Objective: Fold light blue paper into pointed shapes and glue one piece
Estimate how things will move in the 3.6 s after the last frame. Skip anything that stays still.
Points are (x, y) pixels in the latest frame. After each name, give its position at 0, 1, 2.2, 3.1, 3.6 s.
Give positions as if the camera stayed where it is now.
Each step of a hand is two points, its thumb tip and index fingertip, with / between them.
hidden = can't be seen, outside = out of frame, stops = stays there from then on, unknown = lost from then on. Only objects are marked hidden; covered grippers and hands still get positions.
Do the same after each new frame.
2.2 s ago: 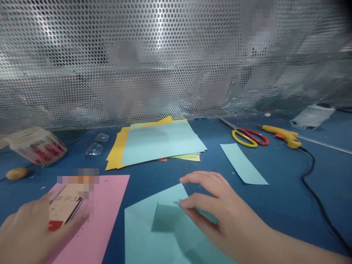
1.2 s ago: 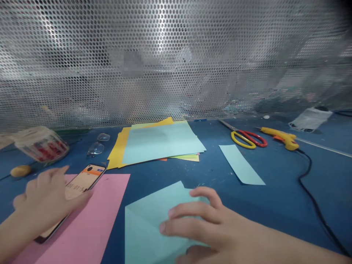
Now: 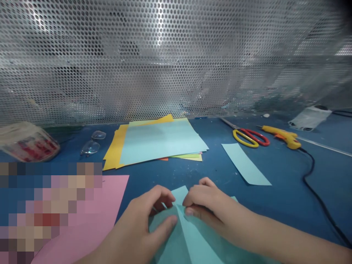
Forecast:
light blue paper sheet: (181, 236) (183, 239) (184, 245) (184, 249) (184, 243)
left hand: (173, 218)/(175, 211) (180, 212)/(177, 223) (185, 232)/(170, 233) (186, 241)/(170, 231) (177, 219)/(170, 227)
right hand: (187, 205)/(190, 218) (184, 212)/(190, 227) (185, 232)/(188, 228) (184, 222)/(193, 226) (190, 201)/(188, 200)

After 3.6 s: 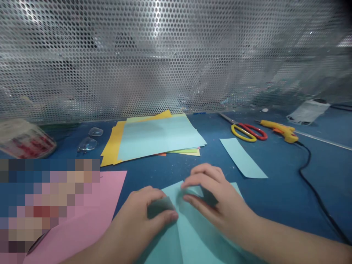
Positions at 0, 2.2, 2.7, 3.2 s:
smartphone: (56, 200) hidden (59, 200) (59, 206)
right hand: (187, 195)/(184, 194) (182, 225)/(173, 226) (182, 226)/(174, 228) (184, 214)/(176, 216)

